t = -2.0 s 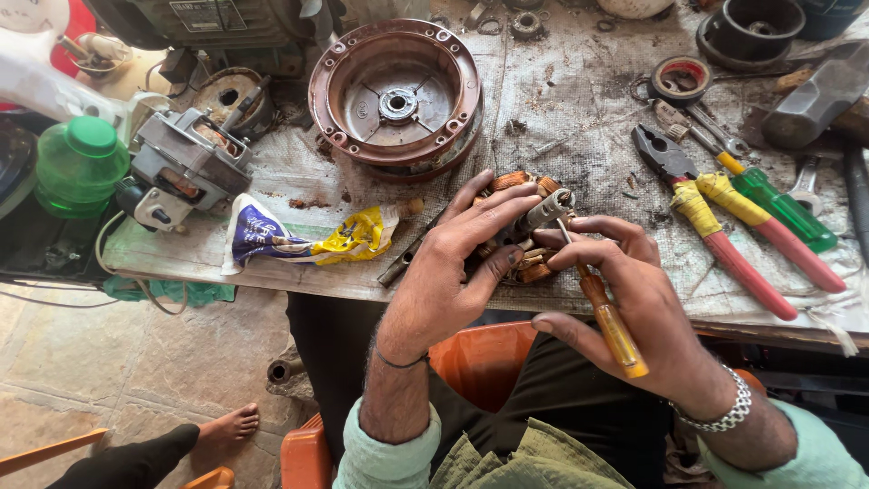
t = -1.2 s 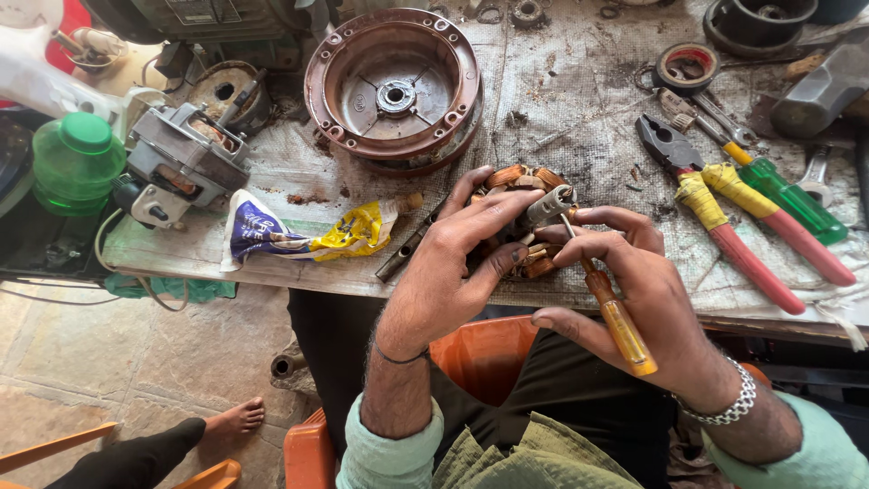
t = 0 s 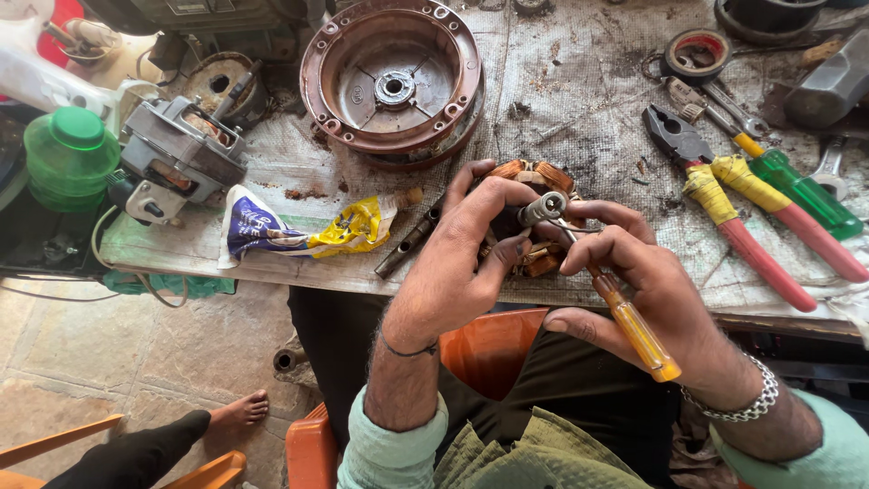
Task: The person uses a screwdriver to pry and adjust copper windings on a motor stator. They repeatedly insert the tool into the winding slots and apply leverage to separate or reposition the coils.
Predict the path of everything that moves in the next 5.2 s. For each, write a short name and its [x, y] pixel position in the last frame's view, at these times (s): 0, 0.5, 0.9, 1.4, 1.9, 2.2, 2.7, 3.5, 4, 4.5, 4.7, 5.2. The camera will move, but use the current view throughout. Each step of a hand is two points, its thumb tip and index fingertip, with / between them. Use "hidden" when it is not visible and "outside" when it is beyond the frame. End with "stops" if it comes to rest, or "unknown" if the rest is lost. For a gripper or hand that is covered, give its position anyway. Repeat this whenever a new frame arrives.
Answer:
yellow-handled screwdriver: [619, 308] [646, 280] [616, 262] [646, 237] [694, 197] [696, 231] [635, 237] [644, 242] [616, 303] [681, 318] [679, 296] [646, 289]
left hand: [516, 247]/[533, 198] [518, 248]/[535, 202] [519, 246]/[533, 204] [519, 245]/[535, 203] [520, 242]/[536, 203] [522, 241]/[535, 200] [577, 279]/[530, 172] [521, 275]/[517, 161] [540, 269]/[508, 190] [542, 272]/[529, 235] [542, 271]/[537, 239] [520, 251]/[513, 229]
right hand: [549, 325]/[566, 269] [571, 246]/[587, 207] [567, 212]/[570, 199] [561, 178]/[571, 162] [589, 161]/[591, 154] [605, 178]/[612, 164] [590, 200]/[597, 166] [597, 205]/[604, 174] [568, 263]/[578, 247] [635, 254]/[623, 239] [639, 236]/[633, 222] [603, 242]/[611, 226]

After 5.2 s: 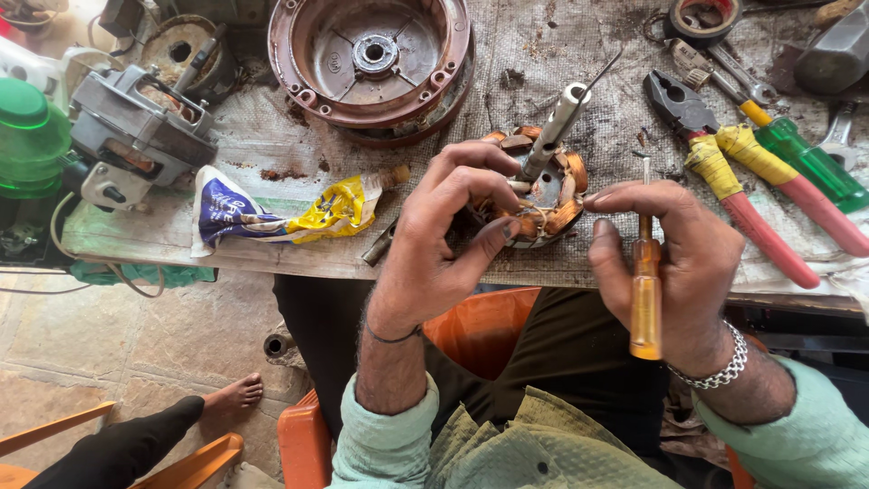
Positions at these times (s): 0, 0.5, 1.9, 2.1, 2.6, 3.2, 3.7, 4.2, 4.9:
yellow-handled screwdriver: [646, 269] [622, 271] [633, 272] [635, 265] [645, 259] [636, 262] [644, 254] [640, 270] [646, 272]
left hand: [514, 231]/[506, 208] [519, 233]/[511, 197] [510, 234]/[522, 194] [509, 244]/[528, 194] [501, 238]/[517, 184] [503, 253]/[539, 153] [542, 247]/[542, 155] [508, 249]/[519, 140] [539, 262]/[521, 220]
right hand: [601, 220]/[611, 203] [562, 236]/[587, 213] [571, 227]/[601, 212] [571, 222]/[601, 210] [576, 228]/[613, 207] [563, 237]/[604, 207] [589, 216]/[618, 195] [585, 227]/[608, 215] [597, 231]/[609, 209]

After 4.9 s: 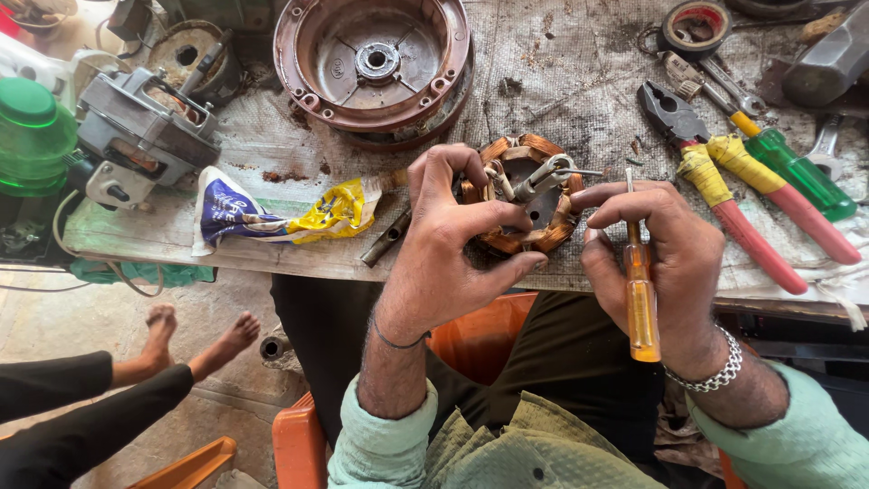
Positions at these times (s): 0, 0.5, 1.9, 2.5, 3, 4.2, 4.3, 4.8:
yellow-handled screwdriver: [638, 276] [641, 276] [608, 300] [609, 297] [607, 292] [632, 279] [633, 277] [658, 262]
left hand: [535, 265]/[517, 224] [539, 277]/[525, 228] [532, 255]/[524, 211] [544, 242]/[534, 213] [544, 236]/[534, 216] [553, 241]/[532, 227] [553, 243]/[529, 229] [546, 246]/[526, 200]
right hand: [591, 235]/[602, 214] [590, 234]/[605, 217] [564, 244]/[584, 240] [561, 247]/[586, 244] [564, 241]/[587, 237] [569, 228]/[603, 218] [570, 230]/[601, 217] [602, 214]/[613, 199]

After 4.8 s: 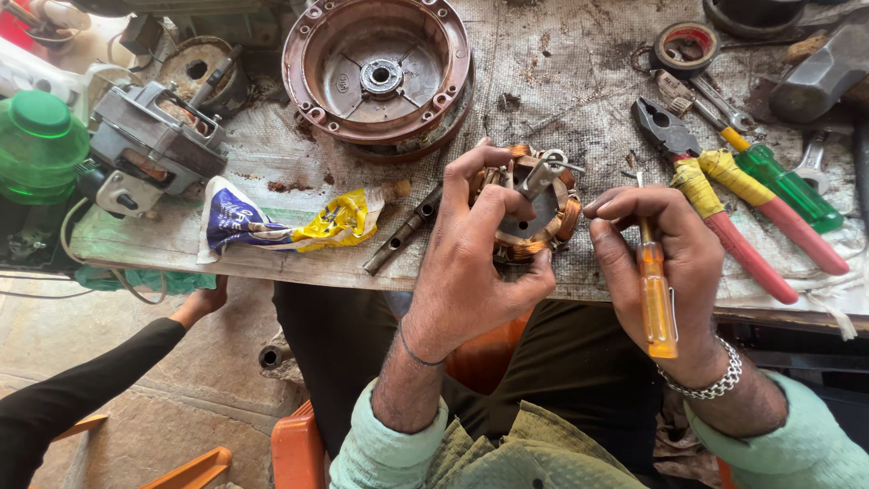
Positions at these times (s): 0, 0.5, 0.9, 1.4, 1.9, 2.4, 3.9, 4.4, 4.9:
yellow-handled screwdriver: [653, 272] [648, 271] [665, 310] hidden hidden hidden [620, 314] [603, 328] [608, 326]
left hand: [544, 256]/[524, 212] [540, 260]/[524, 218] [537, 258]/[521, 216] [522, 256]/[508, 213] [533, 259]/[517, 214] [529, 261]/[514, 214] [526, 259]/[518, 177] [537, 255]/[525, 164] [538, 258]/[517, 161]
right hand: [598, 225]/[608, 211] [594, 228]/[607, 210] [590, 256]/[619, 224] [445, 469]/[483, 413] outside/[477, 458] outside [578, 260]/[587, 252] [567, 270]/[581, 268] [579, 267]/[588, 268]

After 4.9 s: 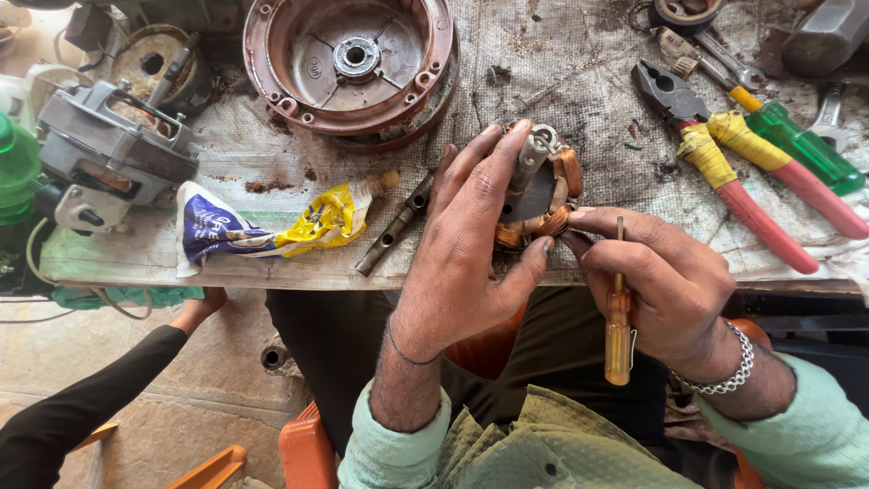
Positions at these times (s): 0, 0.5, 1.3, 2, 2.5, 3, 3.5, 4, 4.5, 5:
yellow-handled screwdriver: [619, 310] [621, 310] [615, 306] [610, 307] [609, 305] [638, 300] [627, 297] [622, 299] stops
copper-wound motor stator with shaft: [525, 190] [525, 190] [527, 181] [527, 180] [521, 181] [521, 177] [522, 179] [523, 180] [518, 172] [521, 173]
left hand: [540, 243]/[512, 139] [541, 240]/[507, 137] [553, 246]/[545, 228] [542, 249]/[545, 235] [535, 244]/[538, 225] [533, 244]/[545, 221] [530, 244]/[550, 226] [526, 253]/[533, 226] [512, 247]/[531, 227] [515, 246]/[529, 229]
right hand: [585, 249]/[595, 249] [585, 253]/[602, 249] [577, 250]/[594, 245] [573, 254]/[590, 249] [574, 254]/[590, 244] [569, 247]/[603, 223] [569, 247]/[594, 228] [573, 248]/[589, 231] [565, 244]/[580, 227] [558, 243]/[591, 242]

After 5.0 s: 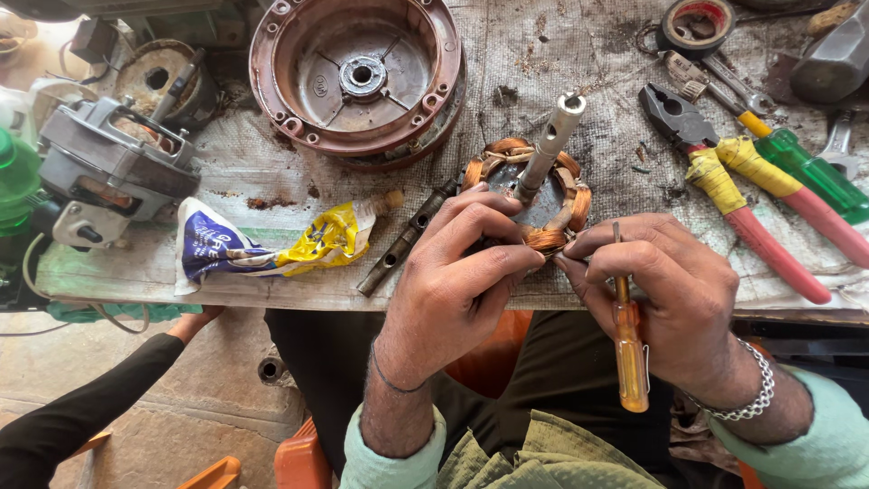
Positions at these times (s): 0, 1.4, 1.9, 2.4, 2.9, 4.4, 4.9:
yellow-handled screwdriver: [627, 329] [695, 339] [642, 344] [637, 327] [644, 322] [635, 319] [631, 287]
left hand: [522, 271]/[536, 256] [535, 263]/[534, 246] [533, 261]/[531, 240] [527, 250]/[525, 219] [534, 253]/[530, 231] [535, 249]/[530, 228] [525, 247]/[527, 232]
right hand: [565, 268]/[600, 270] [626, 273]/[638, 246] [571, 289]/[593, 264] [564, 280]/[585, 260] [563, 280]/[591, 259] [553, 280]/[581, 265] [553, 278]/[575, 255]

